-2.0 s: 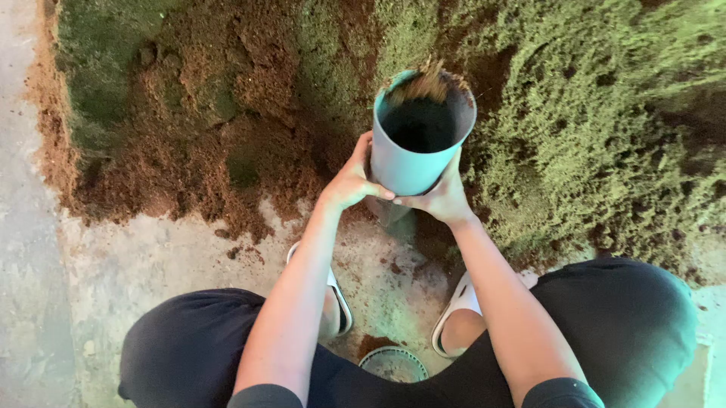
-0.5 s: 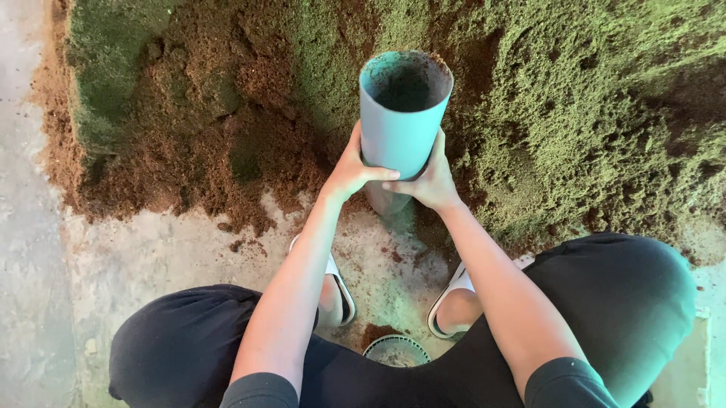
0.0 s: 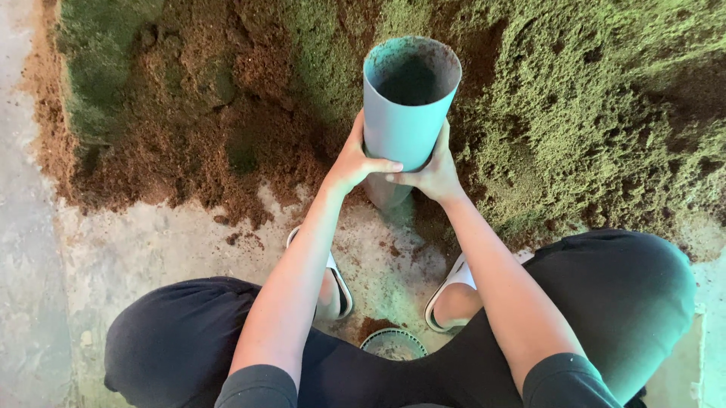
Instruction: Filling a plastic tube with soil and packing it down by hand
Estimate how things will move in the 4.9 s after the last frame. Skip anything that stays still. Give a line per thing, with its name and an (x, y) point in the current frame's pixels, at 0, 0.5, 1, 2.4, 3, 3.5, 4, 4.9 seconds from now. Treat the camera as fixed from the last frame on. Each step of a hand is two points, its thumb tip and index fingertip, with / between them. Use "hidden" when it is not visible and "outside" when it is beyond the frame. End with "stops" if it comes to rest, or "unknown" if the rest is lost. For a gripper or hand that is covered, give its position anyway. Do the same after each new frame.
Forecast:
gray plastic pipe: (408, 108) (412, 110) (398, 165) (404, 143) (408, 131) (418, 122) (419, 113) (415, 123)
clear plastic bag of soil: (388, 194) (393, 206) (398, 255) (394, 230) (394, 218) (395, 198) stops
left hand: (408, 169)/(375, 101) (395, 174)/(387, 136) (398, 188)/(384, 201) (407, 174)/(383, 168) (411, 171)/(383, 147) (404, 181)/(385, 110) (405, 183)/(384, 112) (402, 190)/(383, 114)
right hand: (385, 177)/(436, 103) (398, 167)/(416, 133) (386, 193)/(406, 199) (394, 176)/(411, 173) (397, 179)/(414, 153) (401, 181)/(430, 113) (400, 184)/(434, 114) (475, 128)/(425, 113)

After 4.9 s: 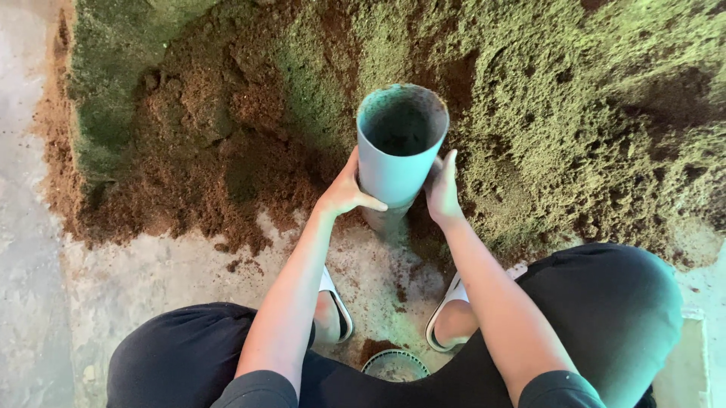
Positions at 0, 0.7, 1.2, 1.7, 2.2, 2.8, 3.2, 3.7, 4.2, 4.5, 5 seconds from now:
gray plastic pipe: (399, 147) (400, 137) (397, 132) (379, 139) (376, 126) (368, 110) (374, 129) (377, 152) (382, 149) (376, 148) (376, 144)
clear plastic bag of soil: (387, 222) (387, 222) (384, 227) (379, 229) (375, 214) (370, 198) (366, 210) (372, 229) stops
left hand: (391, 211)/(370, 140) (390, 202)/(378, 138) (394, 188)/(376, 143) (382, 174)/(361, 157) (381, 157)/(357, 141) (374, 152)/(344, 122) (375, 190)/(347, 124) (376, 213)/(349, 144) (379, 211)/(354, 145) (376, 209)/(349, 143) (375, 208)/(348, 142)
right hand: (455, 150)/(408, 137) (388, 209)/(416, 143) (385, 193)/(406, 153) (370, 179)/(387, 159) (365, 167)/(384, 149) (360, 163)/(377, 130) (369, 193)/(387, 129) (383, 218)/(400, 141) (436, 152)/(405, 139) (401, 186)/(413, 140) (364, 212)/(389, 147)

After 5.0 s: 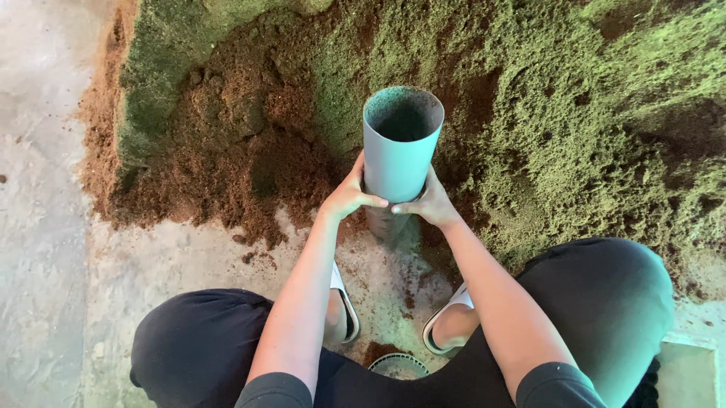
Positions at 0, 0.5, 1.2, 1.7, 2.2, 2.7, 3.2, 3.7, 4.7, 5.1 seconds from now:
gray plastic pipe: (400, 146) (404, 134) (395, 195) (397, 184) (397, 176) (398, 154) (392, 142) (398, 171) (390, 155) (388, 153)
clear plastic bag of soil: (389, 226) (392, 229) (398, 285) (398, 272) (396, 263) (390, 236) (382, 220) (383, 229) (373, 224) (374, 222)
left hand: (395, 206)/(373, 142) (406, 195)/(375, 152) (401, 217)/(387, 230) (400, 210)/(388, 220) (401, 211)/(385, 201) (395, 207)/(378, 163) (388, 203)/(370, 146) (391, 228)/(370, 165) (389, 201)/(363, 151) (392, 201)/(358, 142)
right hand: (384, 209)/(412, 150) (388, 196)/(408, 153) (383, 220)/(404, 228) (390, 209)/(405, 214) (389, 209)/(403, 202) (388, 209)/(407, 164) (388, 207)/(406, 145) (432, 168)/(412, 160) (371, 216)/(407, 156) (369, 209)/(411, 152)

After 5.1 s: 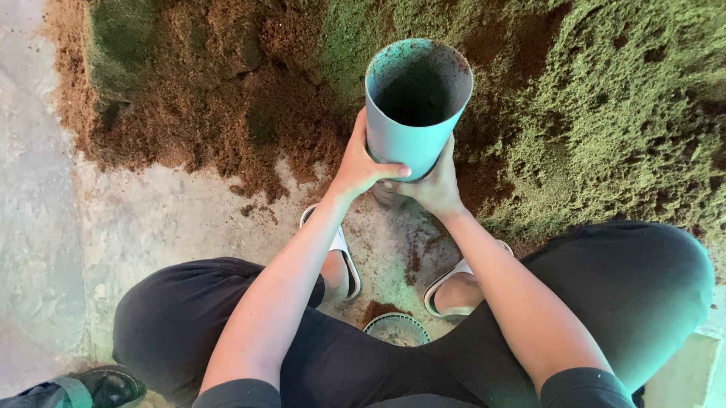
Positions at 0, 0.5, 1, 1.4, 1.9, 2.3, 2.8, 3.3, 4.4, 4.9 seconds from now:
gray plastic pipe: (414, 113) (425, 120) (416, 115) (418, 110) (406, 130) (405, 164) (407, 165) (411, 142) (445, 101) (435, 117)
clear plastic bag of soil: (390, 195) (391, 199) (391, 199) (395, 199) (404, 242) (402, 264) (400, 251) (402, 229) (404, 190) (409, 200)
left hand: (413, 173)/(378, 96) (416, 180)/(386, 101) (404, 188)/(380, 106) (404, 186)/(380, 106) (414, 182)/(388, 166) (407, 194)/(384, 203) (405, 188)/(384, 202) (412, 165)/(388, 175) (418, 168)/(404, 108) (417, 189)/(411, 115)
right hand: (386, 179)/(442, 115) (394, 180)/(441, 128) (400, 191)/(442, 114) (402, 184)/(433, 118) (400, 178)/(421, 163) (393, 191)/(416, 199) (394, 188)/(416, 195) (404, 171)/(418, 178) (421, 168)/(456, 115) (416, 184)/(457, 114)

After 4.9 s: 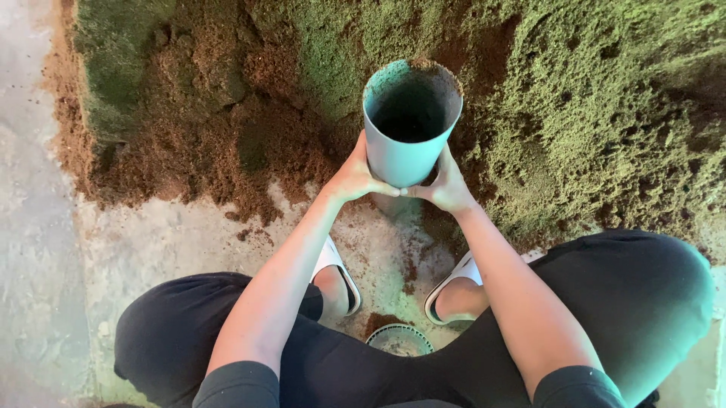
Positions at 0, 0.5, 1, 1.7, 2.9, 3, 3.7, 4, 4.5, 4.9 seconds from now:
gray plastic pipe: (410, 126) (410, 125) (406, 110) (419, 118) (444, 136) (448, 126) (463, 106) (436, 111) (408, 133) (416, 132)
clear plastic bag of soil: (395, 206) (394, 204) (393, 202) (393, 202) (406, 227) (408, 217) (421, 194) (412, 197) (400, 210) (401, 207)
left hand: (401, 195)/(388, 126) (401, 192)/(383, 130) (404, 180)/(379, 123) (418, 173)/(385, 103) (430, 166)/(411, 153) (431, 162)/(413, 145) (438, 158)/(425, 119) (417, 176)/(411, 122) (400, 196)/(381, 119) (401, 195)/(392, 136)
right hand: (400, 190)/(431, 121) (468, 129)/(438, 122) (395, 191)/(428, 125) (384, 185)/(426, 136) (417, 167)/(443, 169) (419, 155)/(448, 157) (432, 147)/(463, 130) (415, 176)/(450, 118) (396, 199)/(430, 119) (470, 136)/(457, 112)

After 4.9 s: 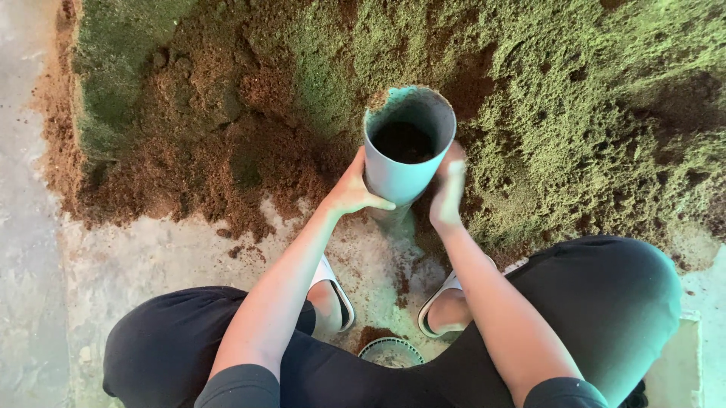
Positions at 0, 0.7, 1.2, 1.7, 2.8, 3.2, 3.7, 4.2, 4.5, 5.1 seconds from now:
gray plastic pipe: (406, 147) (408, 150) (409, 145) (400, 141) (425, 115) (427, 110) (428, 103) (423, 118) (426, 114) (432, 114)
clear plastic bag of soil: (394, 219) (394, 222) (399, 218) (395, 215) (389, 200) (390, 199) (389, 198) (387, 201) (384, 189) (384, 196)
left hand: (394, 208)/(384, 152) (397, 209)/(384, 148) (399, 204)/(385, 137) (386, 207)/(373, 137) (366, 172)/(365, 168) (368, 181)/(362, 181) (365, 178)/(366, 186) (368, 174)/(367, 183) (363, 171)/(363, 180) (364, 168)/(365, 177)
right hand: (458, 150)/(444, 128) (400, 217)/(419, 137) (393, 201)/(423, 135) (386, 192)/(426, 122) (401, 161)/(445, 111) (405, 156)/(449, 107) (410, 167)/(448, 93) (407, 180)/(435, 101) (409, 188)/(427, 102) (410, 176)/(439, 99)

